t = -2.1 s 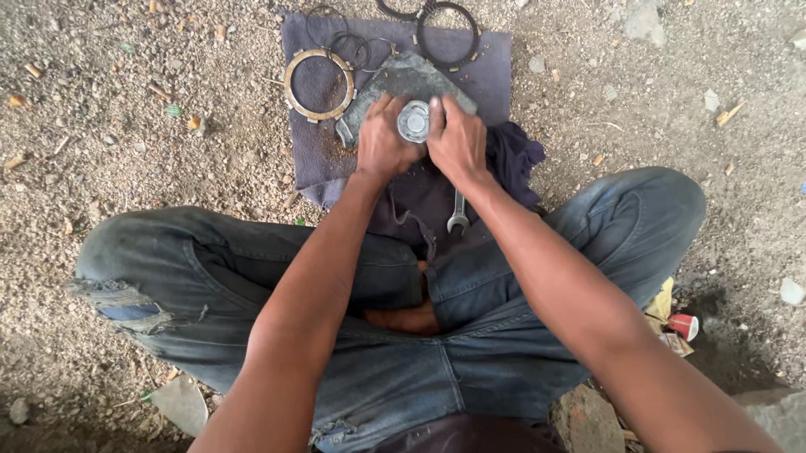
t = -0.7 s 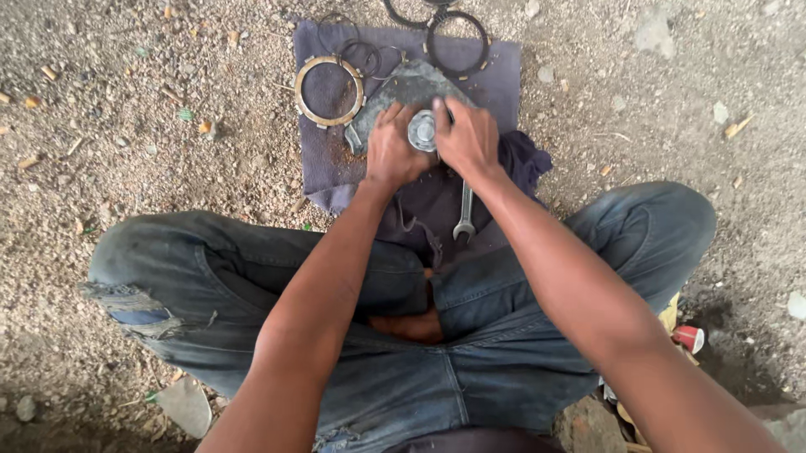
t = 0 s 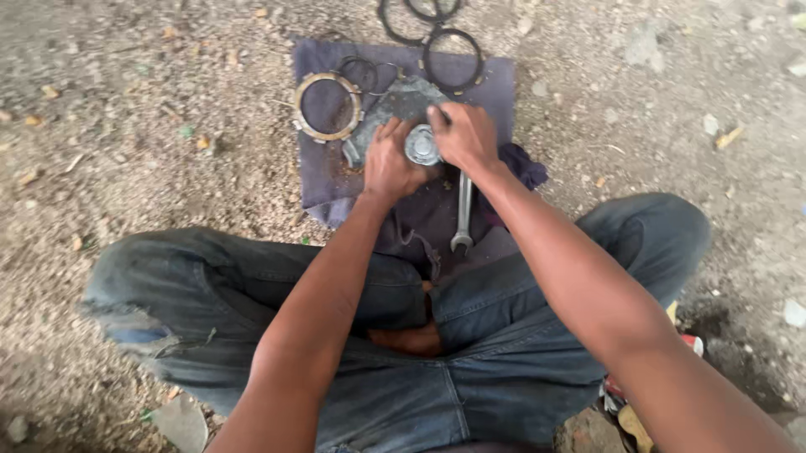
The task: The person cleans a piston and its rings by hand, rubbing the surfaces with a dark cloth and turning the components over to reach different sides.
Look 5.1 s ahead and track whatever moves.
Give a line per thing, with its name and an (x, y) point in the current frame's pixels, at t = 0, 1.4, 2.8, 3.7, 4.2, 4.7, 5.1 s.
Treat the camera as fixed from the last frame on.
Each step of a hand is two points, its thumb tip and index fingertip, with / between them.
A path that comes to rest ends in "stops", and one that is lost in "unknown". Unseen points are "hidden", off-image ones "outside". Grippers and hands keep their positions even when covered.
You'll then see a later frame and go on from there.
small dark abrasive cloth: (437, 125) (434, 130) (436, 115) (445, 140) (442, 139) (441, 114) (445, 119)
right hand: (431, 108)/(439, 117) (428, 116)/(441, 125) (435, 101)/(448, 111) (445, 122)/(451, 130) (442, 114)/(447, 120) (439, 98)/(452, 111) (445, 100)/(456, 118)

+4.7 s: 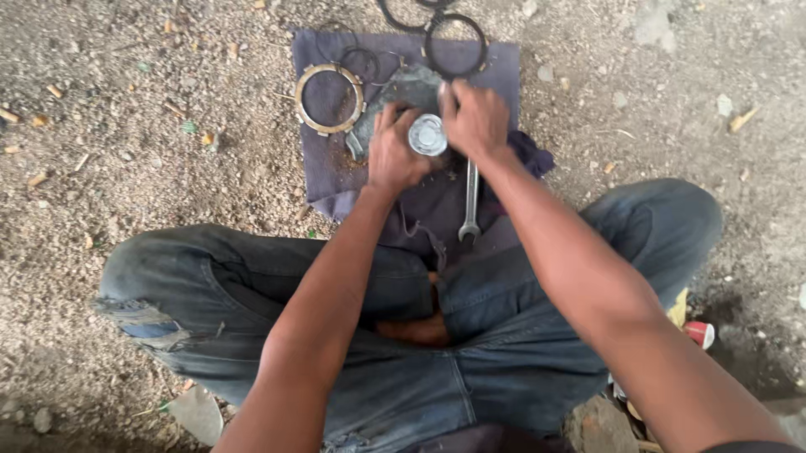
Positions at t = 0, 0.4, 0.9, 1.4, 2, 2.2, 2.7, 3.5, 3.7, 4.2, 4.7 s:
small dark abrasive cloth: (445, 104) (449, 109) (447, 101) (446, 105) (449, 121) (451, 113) (484, 87) (462, 117) (446, 107) (439, 99) hidden
left hand: (440, 157)/(421, 111) (438, 161)/(424, 113) (438, 160)/(423, 113) (437, 161)/(424, 113) (437, 160)/(425, 111) (438, 161)/(424, 114) (437, 158)/(426, 105) (455, 154)/(420, 93) (446, 145)/(416, 102) (442, 144)/(419, 101) (447, 143)/(415, 95)
right hand: (442, 88)/(456, 101) (449, 89)/(461, 108) (448, 82)/(458, 99) (445, 86)/(456, 103) (451, 100)/(457, 112) (452, 92)/(460, 111) (481, 66)/(497, 89) (463, 87)/(465, 91) (446, 84)/(453, 87) (443, 79)/(453, 81) (424, 82)/(437, 68)

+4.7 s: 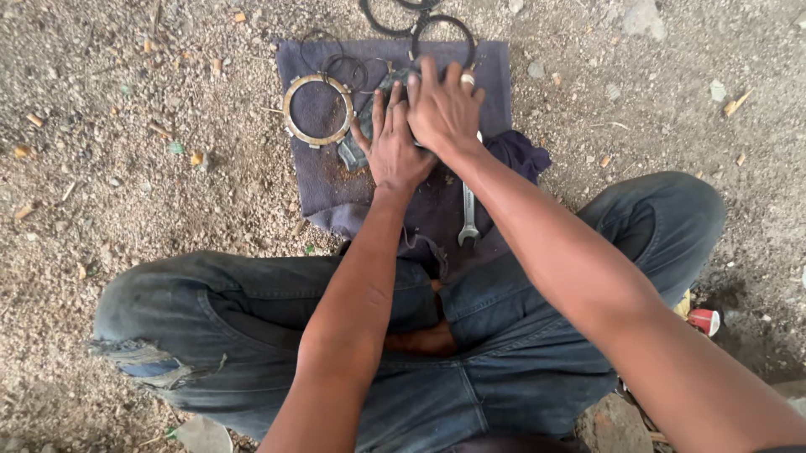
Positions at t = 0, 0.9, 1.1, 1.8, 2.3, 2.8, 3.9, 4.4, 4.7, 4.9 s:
left hand: (440, 141)/(404, 93) (428, 145)/(401, 93) (432, 134)/(401, 86) (433, 134)/(399, 88) (433, 135)/(395, 90) (432, 137)/(397, 90) (426, 130)/(392, 87) (424, 134)/(399, 91) (412, 124)/(390, 83) (422, 129)/(390, 85)
right hand: (412, 80)/(425, 65) (415, 70)/(431, 54) (415, 93)/(425, 79) (410, 71)/(424, 55) (402, 76)/(414, 54) (410, 88)/(423, 67) (406, 100)/(413, 91) (383, 116)/(407, 65) (399, 142)/(410, 83) (412, 122)/(408, 83)

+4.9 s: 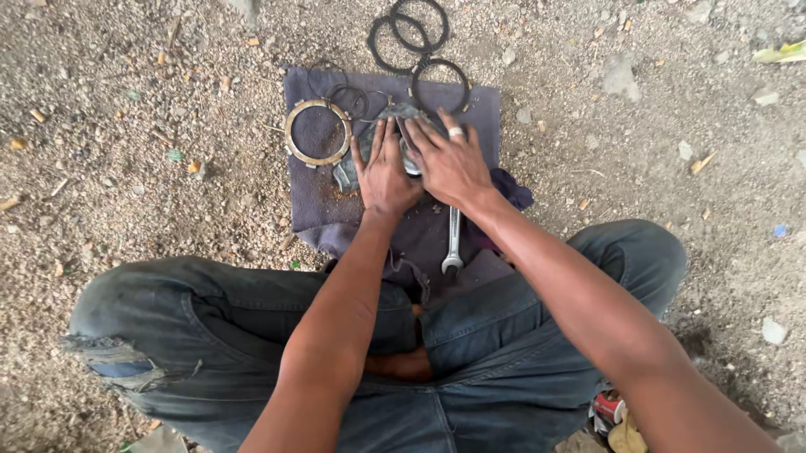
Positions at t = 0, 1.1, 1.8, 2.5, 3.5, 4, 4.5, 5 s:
small dark abrasive cloth: (407, 138) (430, 149) (422, 139) (417, 133) (419, 164) (420, 148) (429, 157) (424, 143)
left hand: (419, 161)/(392, 119) (429, 174)/(391, 120) (432, 176)/(392, 120) (432, 170)/(395, 116) (425, 159)/(393, 115) (427, 175)/(397, 124) stops
right hand: (411, 154)/(409, 118) (437, 174)/(438, 141) (444, 164)/(423, 127) (431, 151)/(417, 119) (449, 194)/(427, 156) (445, 174)/(422, 136) (443, 180)/(430, 146) (442, 163)/(430, 129)

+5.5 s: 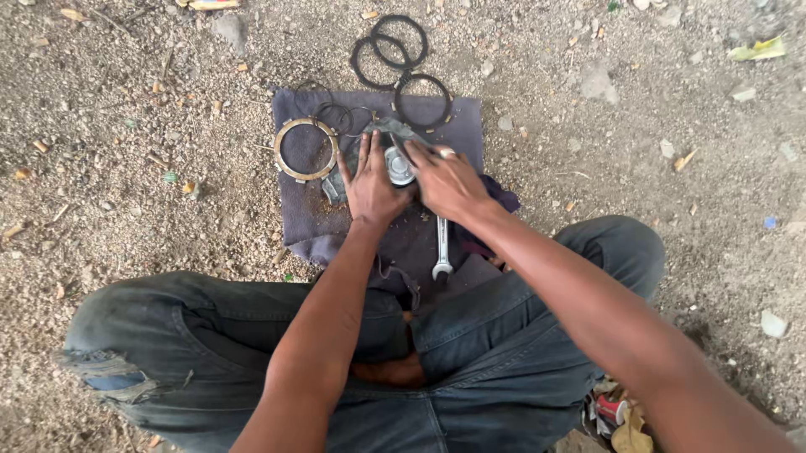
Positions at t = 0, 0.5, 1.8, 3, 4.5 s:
small dark abrasive cloth: (403, 151) (422, 161) (416, 139) stops
right hand: (418, 171)/(410, 140) (431, 183)/(425, 149) (415, 149)/(420, 157) (417, 145)/(425, 155) (417, 148)/(428, 155)

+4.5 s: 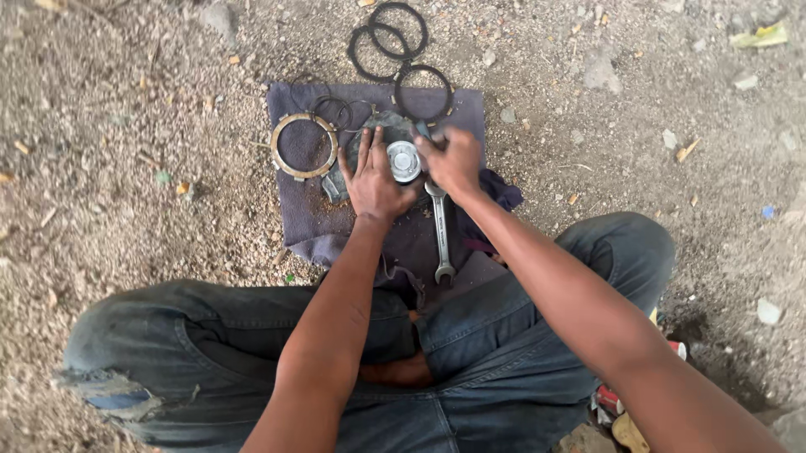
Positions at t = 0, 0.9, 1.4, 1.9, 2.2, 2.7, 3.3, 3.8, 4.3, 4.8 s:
silver metal piston: (403, 161) (403, 160) (402, 156) (411, 169) (410, 177) (405, 181) (393, 178) (393, 173) (381, 156) (375, 159)
small dark abrasive cloth: (421, 133) (418, 136) (451, 123) (435, 149) (420, 143) (406, 139) (394, 161) (395, 158) (407, 132) (401, 137)
left hand: (421, 180)/(378, 132) (414, 184)/(379, 130) (424, 172)/(379, 130) (439, 201)/(409, 141) (422, 196)/(405, 151) (417, 194)/(402, 171) (414, 187)/(396, 164) (410, 183)/(385, 163) (403, 173)/(375, 141) (356, 133)/(382, 140)
right hand: (418, 141)/(430, 147) (413, 142)/(426, 148) (453, 134)/(460, 136) (434, 145)/(429, 143) (415, 138)/(417, 143) (400, 136)/(402, 139) (389, 146)/(397, 168) (392, 144)/(405, 165) (406, 128)/(416, 147) (387, 136)/(400, 127)

